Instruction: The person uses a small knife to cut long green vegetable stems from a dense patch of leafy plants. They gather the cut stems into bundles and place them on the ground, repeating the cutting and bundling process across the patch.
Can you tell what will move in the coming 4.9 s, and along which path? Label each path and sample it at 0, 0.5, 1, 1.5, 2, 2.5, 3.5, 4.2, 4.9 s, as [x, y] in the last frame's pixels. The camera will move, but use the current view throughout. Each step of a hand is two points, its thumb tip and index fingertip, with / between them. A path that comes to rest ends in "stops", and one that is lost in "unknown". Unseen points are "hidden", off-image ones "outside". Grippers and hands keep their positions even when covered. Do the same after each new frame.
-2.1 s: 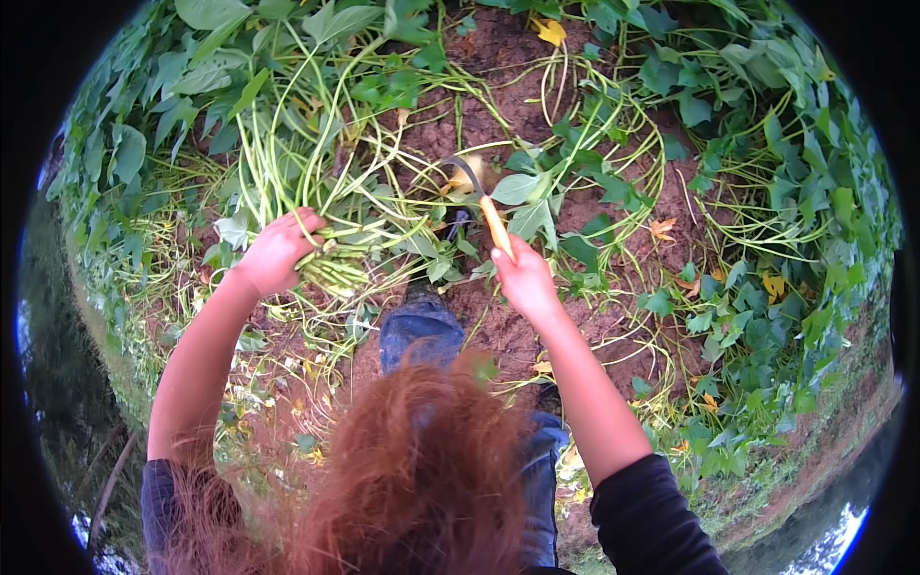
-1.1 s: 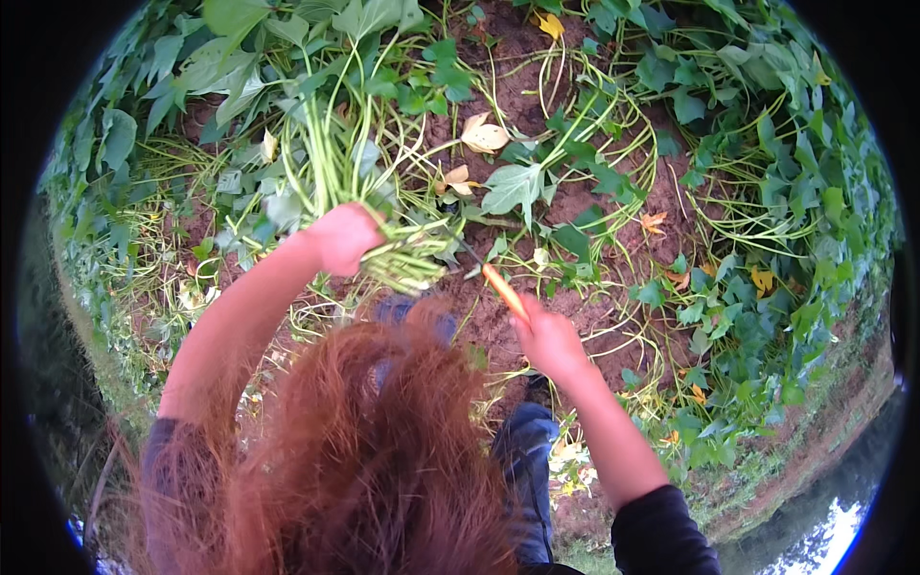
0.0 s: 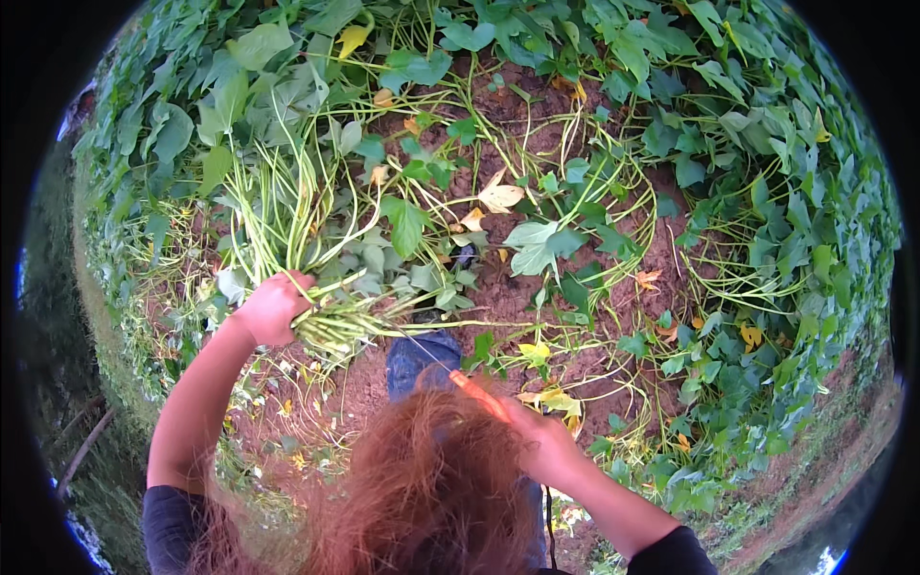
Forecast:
small sickle with orange handle: [457, 378] [553, 172] [526, 229] [522, 256] [516, 403] [622, 415] [500, 136] [489, 132] [551, 220]
bundle of leafy green stems: [280, 237] [324, 181] [344, 152] [428, 104] [386, 207] [236, 245] [372, 142] [366, 123] [338, 134]
left hand: [285, 324]/[298, 308] [328, 264]/[345, 246] [366, 220]/[388, 202] [450, 172]/[484, 158] [397, 290]/[407, 269] [200, 318]/[188, 292] [428, 174]/[426, 169] [418, 148]/[421, 142] [386, 168]/[387, 155]
right hand: [499, 424]/[503, 394] [539, 208]/[548, 209] [516, 288]/[512, 281] [508, 314]/[506, 300] [536, 482]/[557, 448] [618, 484]/[635, 460] [517, 159]/[522, 163] [502, 161]/[507, 169] [546, 268]/[540, 271]

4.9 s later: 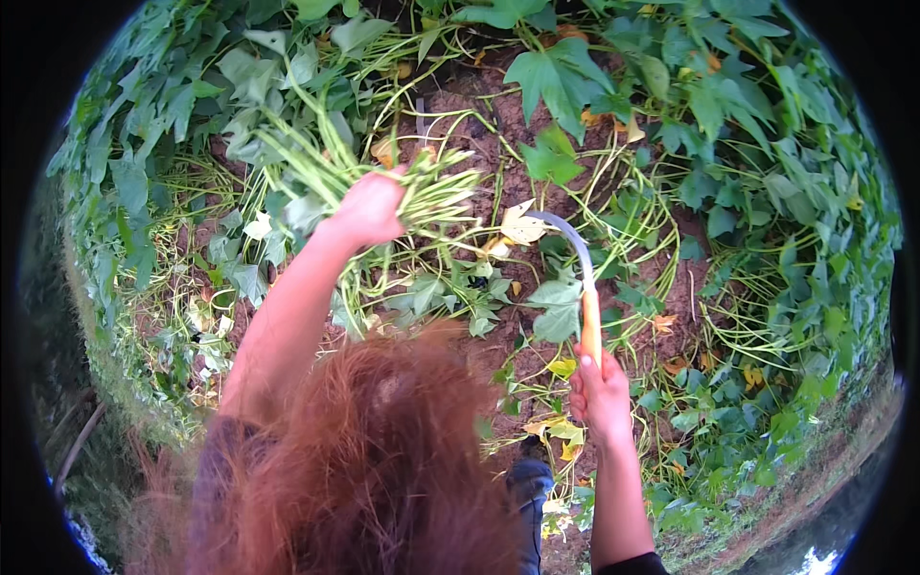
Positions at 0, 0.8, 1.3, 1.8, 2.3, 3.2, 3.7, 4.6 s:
small sickle with orange handle: [589, 292] [584, 426] [584, 426] [584, 426] [584, 426] [584, 426] [584, 426] hidden
bundle of leafy green stems: [345, 170] outside outside outside hidden hidden hidden outside
left hand: [404, 215]/[404, 197] outside unknown
right hand: [584, 354]/[576, 352] [666, 520]/[729, 489] outside outside unknown

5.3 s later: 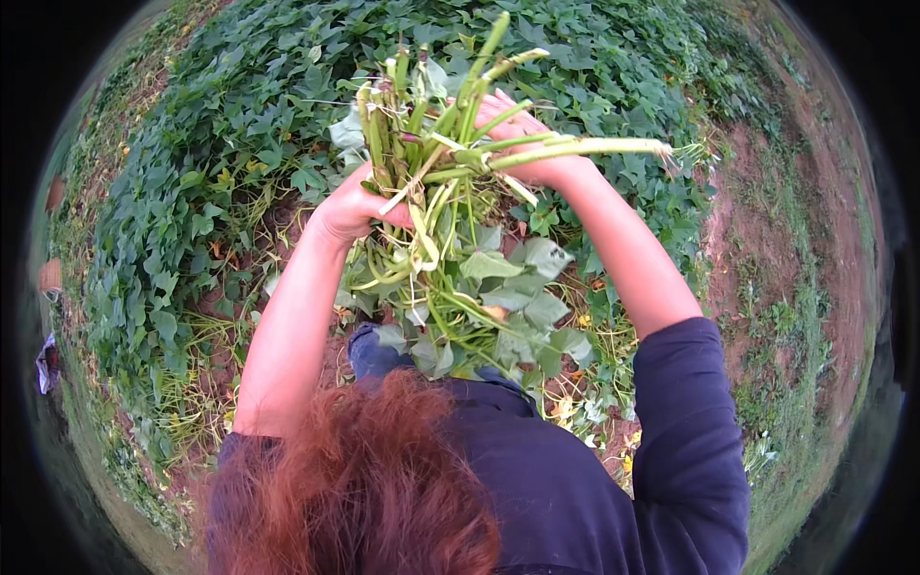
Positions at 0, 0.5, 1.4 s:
bundle of leafy green stems: [446, 201] [407, 189] [481, 153]
left hand: [395, 222]/[418, 162] [406, 133]/[397, 104] [408, 117]/[416, 111]
right hand: [486, 143]/[460, 121] [520, 149]/[527, 152] [409, 201]/[413, 169]

